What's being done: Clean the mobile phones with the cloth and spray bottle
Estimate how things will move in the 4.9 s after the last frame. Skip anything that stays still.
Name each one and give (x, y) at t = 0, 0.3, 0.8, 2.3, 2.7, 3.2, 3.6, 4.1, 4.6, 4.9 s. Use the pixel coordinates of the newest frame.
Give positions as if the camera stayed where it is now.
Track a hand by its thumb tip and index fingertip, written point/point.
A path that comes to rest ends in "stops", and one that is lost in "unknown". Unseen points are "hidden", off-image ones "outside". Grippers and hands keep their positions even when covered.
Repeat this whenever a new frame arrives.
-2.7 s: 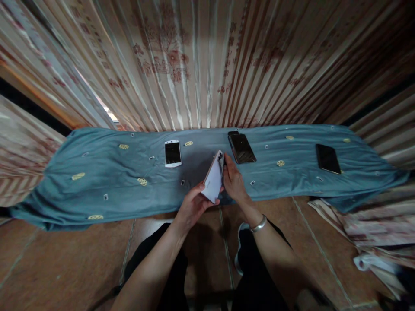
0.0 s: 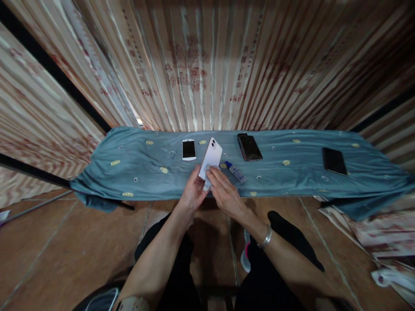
lavender smartphone: (210, 161) (214, 165) (217, 169) (222, 175) (221, 169) (212, 159) (208, 161) (204, 162) (199, 179) (199, 180)
left hand: (200, 165)/(209, 164) (209, 170)/(213, 170) (211, 175)/(215, 171) (220, 182)/(224, 175) (219, 179)/(219, 171) (212, 172)/(212, 163) (211, 175)/(208, 165) (206, 175)/(201, 165) (202, 176)/(199, 171) (203, 179)/(197, 168)
right hand: (212, 187)/(205, 171) (215, 180)/(210, 162) (220, 172)/(214, 156) (228, 161)/(226, 147) (226, 156)/(227, 147) (215, 161)/(214, 152) (206, 164)/(204, 158) (201, 167)/(200, 160) (197, 191)/(194, 170) (201, 194)/(197, 177)

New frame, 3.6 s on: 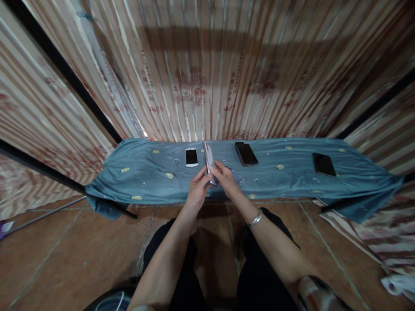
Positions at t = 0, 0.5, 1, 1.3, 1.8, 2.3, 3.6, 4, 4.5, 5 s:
lavender smartphone: (210, 163) (207, 165) (202, 179) (203, 179) (202, 176) (197, 176) (221, 192) (219, 190) (206, 182) (201, 180)
small gray cleaning cloth: hidden hidden hidden hidden hidden (218, 199) (216, 164) (216, 164) (207, 167) (207, 166)
left hand: (213, 174)/(210, 167) (208, 174)/(204, 168) (205, 175)/(202, 172) (206, 177)/(200, 170) (212, 178)/(200, 166) (203, 172)/(193, 167) (216, 178)/(222, 181) (214, 176)/(220, 180) (204, 172)/(212, 172) unknown
right hand: (208, 166)/(206, 162) (204, 169)/(203, 163) (201, 188)/(198, 172) (204, 191)/(200, 178) (206, 190)/(204, 188) (212, 192)/(210, 193) (220, 174)/(213, 161) (217, 177)/(213, 161) (209, 192)/(204, 171) (208, 189)/(203, 167)

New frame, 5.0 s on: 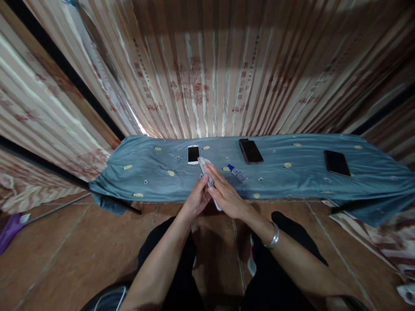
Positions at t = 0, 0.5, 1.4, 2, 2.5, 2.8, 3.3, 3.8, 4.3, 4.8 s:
lavender smartphone: (202, 179) (196, 177) (218, 189) (221, 193) (215, 187) (214, 185) (205, 179) (202, 177) stops
small gray cleaning cloth: (207, 164) (210, 163) (215, 161) (215, 158) (214, 161) (213, 163) (211, 171) (213, 184) (218, 194) (212, 196)
right hand: (208, 189)/(203, 165) (203, 212)/(198, 182) (216, 184)/(213, 163) (218, 182)/(214, 160) (215, 184)/(213, 162) (213, 186)/(211, 164) (211, 195)/(206, 173) (219, 200)/(206, 184) (223, 195)/(209, 186) (217, 196)/(204, 186)

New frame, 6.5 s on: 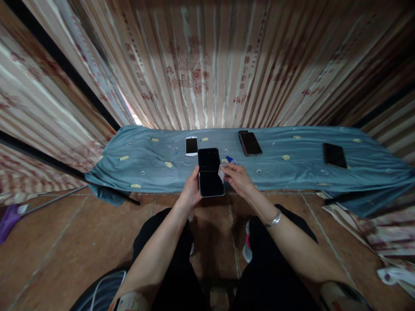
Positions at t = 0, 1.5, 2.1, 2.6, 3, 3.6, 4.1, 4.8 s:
lavender smartphone: (211, 173) (208, 171) (200, 165) (215, 162) (223, 175) (223, 168) (211, 163) (194, 163)
small gray cleaning cloth: (222, 172) (206, 162) (201, 176) (211, 163) (224, 151) (229, 154) (217, 161) (208, 182)
left hand: (201, 165)/(212, 165) (195, 163)/(211, 160) (183, 160)/(206, 158) (200, 159)/(216, 157) (219, 167)/(227, 166) (219, 162)/(224, 161) (203, 157)/(213, 154) (185, 159)/(195, 155)
right hand: (218, 167)/(220, 169) (198, 189)/(199, 164) (196, 204)/(194, 178) (209, 183)/(203, 166) (222, 164)/(220, 148) (232, 152)/(226, 145) (221, 156)/(213, 152) (212, 183)/(202, 173)

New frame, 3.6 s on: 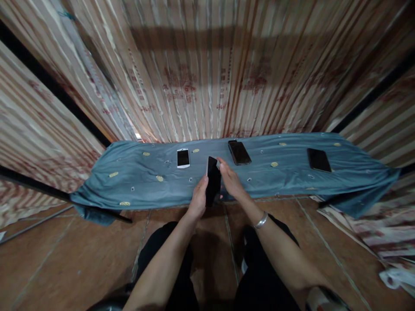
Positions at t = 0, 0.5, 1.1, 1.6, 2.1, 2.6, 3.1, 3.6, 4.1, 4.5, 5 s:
lavender smartphone: (213, 181) (201, 176) (185, 177) (187, 180) (188, 182) (200, 185) (193, 179) (203, 187) (201, 185) (196, 183) (191, 180)
small gray cleaning cloth: (219, 166) (207, 174) (199, 196) (194, 196) (188, 199) (196, 182) (189, 194) (199, 174) (202, 173) (199, 183) (188, 197)
left hand: (208, 176)/(214, 174) (193, 171)/(202, 167) (176, 174)/(186, 168) (177, 177)/(193, 174) (180, 176)/(193, 175) (185, 177)/(201, 169) (175, 173)/(192, 168) (190, 177)/(201, 171) (189, 174)/(199, 170) (181, 176)/(194, 173) (173, 176)/(191, 170)
right hand: (220, 164)/(215, 158) (210, 169)/(203, 165) (203, 197)/(193, 187) (198, 194)/(193, 189) (190, 195)/(185, 187) (199, 179)/(193, 171) (193, 200)/(183, 187) (201, 179)/(195, 169) (205, 175)/(201, 163) (204, 189)/(194, 177) (196, 206)/(183, 194)

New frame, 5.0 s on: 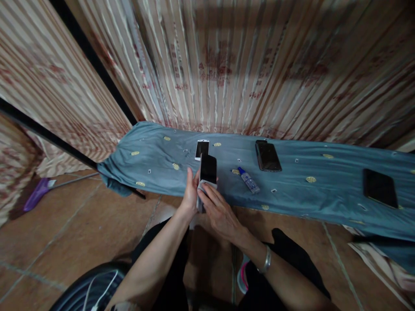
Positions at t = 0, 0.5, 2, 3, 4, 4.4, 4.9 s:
lavender smartphone: (207, 176) (216, 190) hidden (207, 176) (217, 181) (220, 190) (218, 190)
small gray cleaning cloth: (202, 194) (216, 177) (206, 183) (201, 190) (212, 179) (218, 172) (221, 173)
left hand: (189, 168)/(210, 165) (211, 175)/(221, 173) unknown
right hand: (208, 206)/(197, 190) (223, 184)/(214, 169) (210, 189)/(207, 173) (207, 197)/(198, 183) (214, 184)/(209, 170) (223, 177)/(221, 164) (226, 178)/(221, 165)

